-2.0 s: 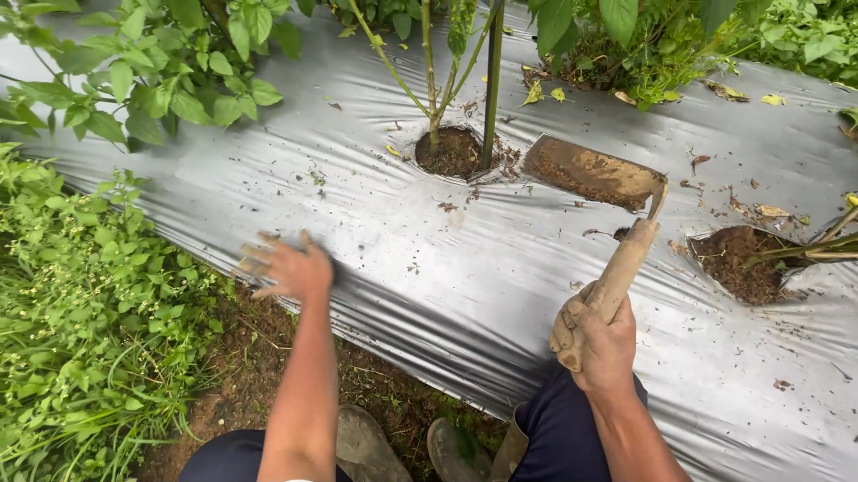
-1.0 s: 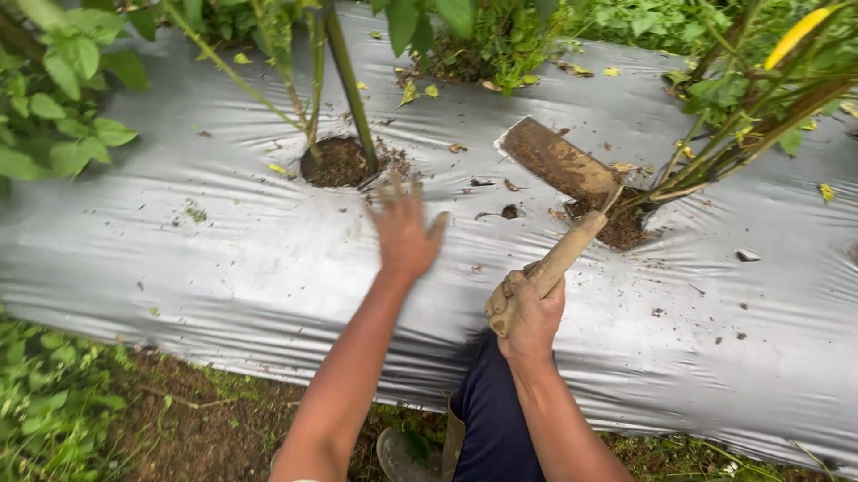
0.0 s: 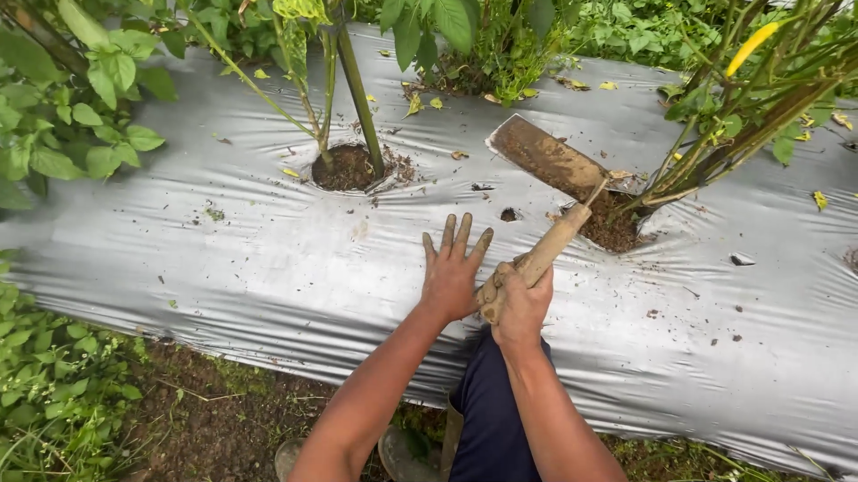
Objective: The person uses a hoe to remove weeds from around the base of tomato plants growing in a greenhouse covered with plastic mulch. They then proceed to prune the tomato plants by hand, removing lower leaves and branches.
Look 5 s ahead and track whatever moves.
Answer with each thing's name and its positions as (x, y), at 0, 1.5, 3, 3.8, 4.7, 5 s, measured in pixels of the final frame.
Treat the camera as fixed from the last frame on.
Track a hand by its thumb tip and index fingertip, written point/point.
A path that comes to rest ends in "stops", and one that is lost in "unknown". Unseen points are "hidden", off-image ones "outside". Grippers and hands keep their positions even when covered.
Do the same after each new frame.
small hoe with wooden handle: (575, 217) (290, 336) outside (133, 469) (233, 442) (252, 422)
left hand: (490, 288)/(491, 230) outside/(386, 460) outside outside outside outside
right hand: (496, 268)/(517, 250) (342, 394)/(348, 378) outside/(261, 481) (191, 443)/(200, 443) (274, 474)/(291, 443) (295, 453)/(296, 419)

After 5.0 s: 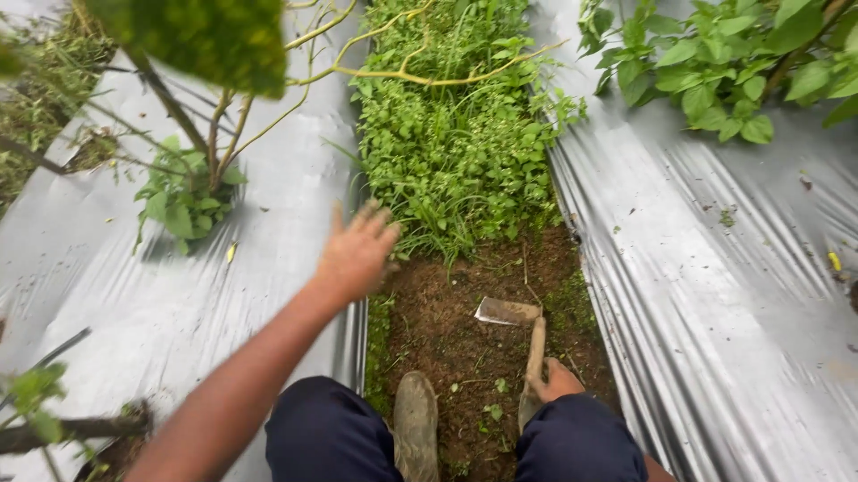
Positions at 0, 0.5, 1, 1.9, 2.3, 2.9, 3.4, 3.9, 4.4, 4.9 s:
small hoe with wooden handle: (538, 331) (541, 300) (541, 300) hidden hidden hidden hidden hidden hidden hidden
wooden stake: (158, 87) (158, 87) (158, 87) (158, 87) outside outside outside outside outside outside
bunch of thin yellow-green branches: (315, 74) (315, 74) (315, 74) (315, 74) outside outside outside outside outside outside
left hand: (402, 269)/(402, 225) (194, 36)/outside outside outside outside outside outside outside outside outside
right hand: (526, 376)/(544, 363) (503, 245)/(504, 230) (429, 47)/(431, 61) outside outside outside outside outside outside outside

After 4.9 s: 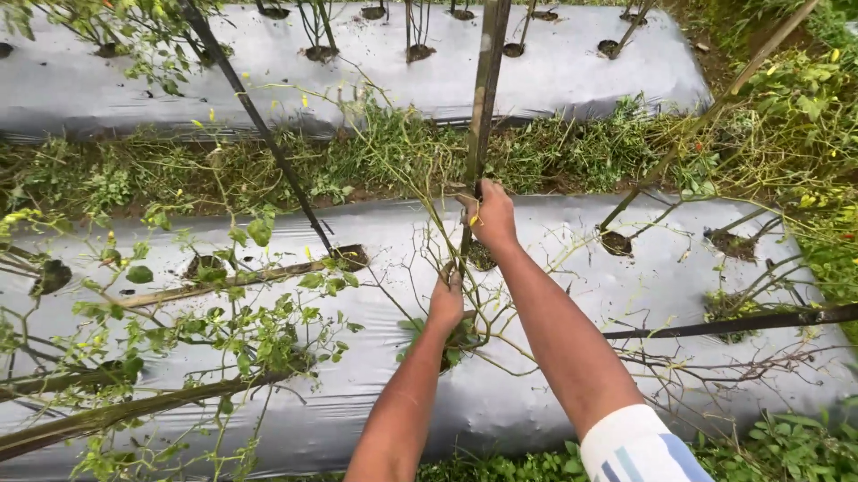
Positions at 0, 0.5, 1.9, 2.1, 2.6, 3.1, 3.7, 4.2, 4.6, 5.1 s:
wooden stake: (483, 114) (455, 310) stops
bunch of thin yellow-green branches: (433, 217) (424, 283) (424, 287) (431, 294) (414, 313) (403, 314) (358, 331) (344, 330) (322, 347) (321, 362)
left hand: (458, 276)/(454, 268) (456, 357)/(444, 345) (450, 374)/(454, 373) (445, 374)/(445, 375) (415, 391)/(426, 389) (403, 397)/(417, 399) (399, 377)/(389, 379) (382, 366)/(384, 371) (383, 384)/(393, 384) (390, 393)/(402, 399)
right hand: (459, 202)/(473, 195) (489, 253)/(503, 230) (487, 364)/(485, 377) (479, 367)/(482, 382) (474, 389)/(469, 404) (471, 381)/(470, 385) (450, 400)/(449, 413) (496, 401)/(488, 394) (457, 374)/(458, 375) (468, 379)/(460, 383)

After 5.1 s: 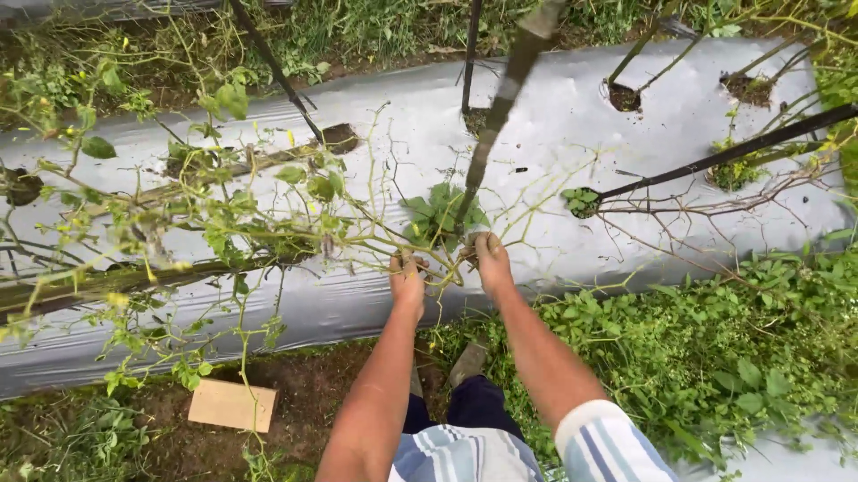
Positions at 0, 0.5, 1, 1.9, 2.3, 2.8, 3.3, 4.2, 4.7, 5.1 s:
wooden stake: (501, 107) (501, 107) (501, 107) (501, 107) (501, 107) (501, 107) (501, 107) (433, 153) (401, 69) outside
bunch of thin yellow-green branches: (328, 230) (354, 217) (430, 182) (411, 215) (441, 189) (426, 252) (425, 313) (321, 104) stops
left hand: (401, 256)/(414, 261) (411, 253)/(417, 254) (399, 294)/(419, 289) (380, 306)/(405, 300) (363, 290)/(390, 288) (389, 297)/(414, 314) outside/(548, 415) (486, 207)/(447, 189) (456, 132)/(444, 131) (425, 84)/(405, 80)
right hand: (478, 235)/(469, 241) (447, 270)/(444, 267) (445, 255)/(462, 265) (430, 283)/(450, 304) (452, 258)/(460, 267) (469, 359)/(473, 348) (537, 457)/(533, 451) (507, 365)/(539, 322) (384, 25)/(394, 32) outside

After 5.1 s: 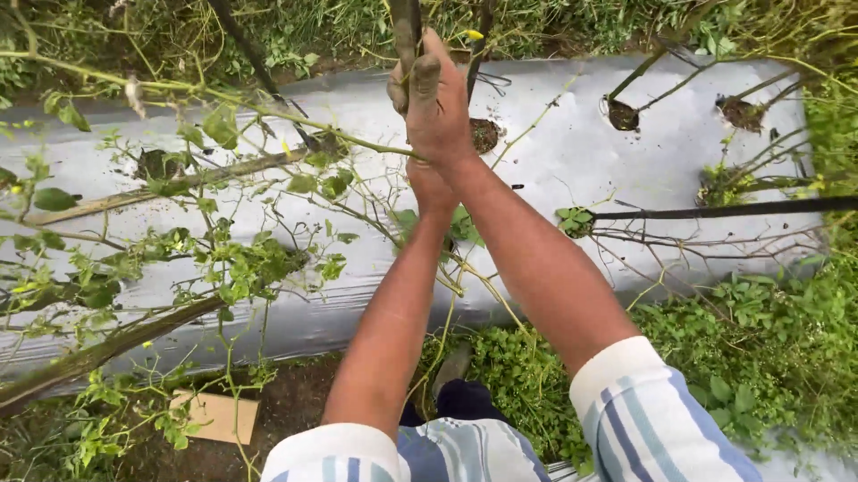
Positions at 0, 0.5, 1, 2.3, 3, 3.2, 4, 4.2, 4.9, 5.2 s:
wooden stake: (413, 80) (407, 100) (440, 193) (440, 203) stops
bunch of thin yellow-green branches: (308, 134) (308, 134) (308, 134) (201, 344) (293, 307) (267, 306) (276, 316) (276, 323) (272, 351) (271, 348)
left hand: (427, 145)/(405, 137) (438, 143)/(409, 121) (466, 287)/(466, 270) (315, 444)/(333, 446) (344, 386)/(362, 396) (331, 380)/(332, 362) (373, 364)/(378, 366) (384, 371)/(386, 379) (387, 367)/(391, 373) (380, 365)/(387, 367)
right hand: (423, 73)/(392, 75) (426, 122)/(389, 124) (521, 268)/(514, 230) (394, 320)/(406, 324) (424, 381)/(418, 391) (394, 385)/(406, 392) (477, 379)/(470, 370) (500, 338)/(502, 328) (473, 295)/(465, 306) (493, 298)/(495, 292)

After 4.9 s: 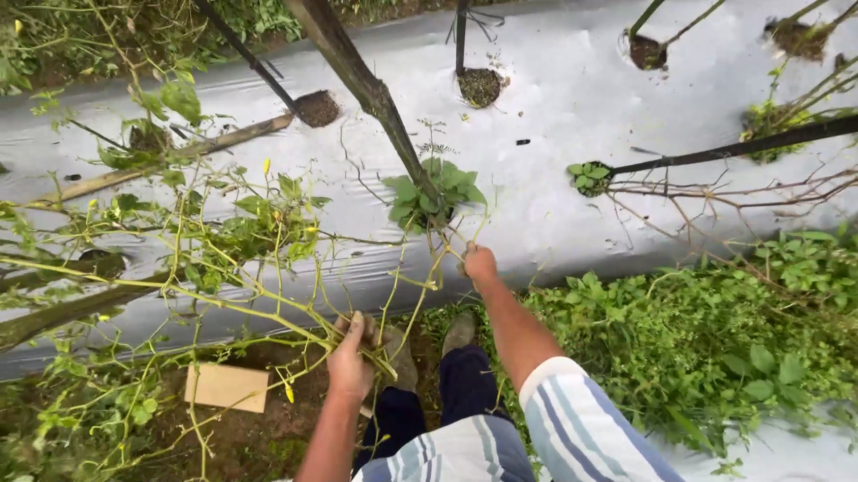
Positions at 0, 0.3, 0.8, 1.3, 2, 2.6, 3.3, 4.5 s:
bunch of thin yellow-green branches: (241, 301) (241, 301) (240, 301) (231, 299) (222, 304) (230, 318) (153, 347) (145, 321)
left hand: (356, 314)/(361, 320) (350, 312)/(357, 314) (347, 308)/(351, 314) (348, 315)/(348, 317) (350, 318)/(356, 322) (370, 337)/(369, 326) (288, 367)/(252, 358) (278, 345)/(255, 351)
right hand: (465, 244)/(458, 258) (481, 243)/(484, 237) (503, 272)/(499, 270) (511, 265)/(496, 256) (474, 249)/(468, 263) (421, 368)/(427, 341) (430, 298)/(441, 298) (401, 247)/(386, 250)

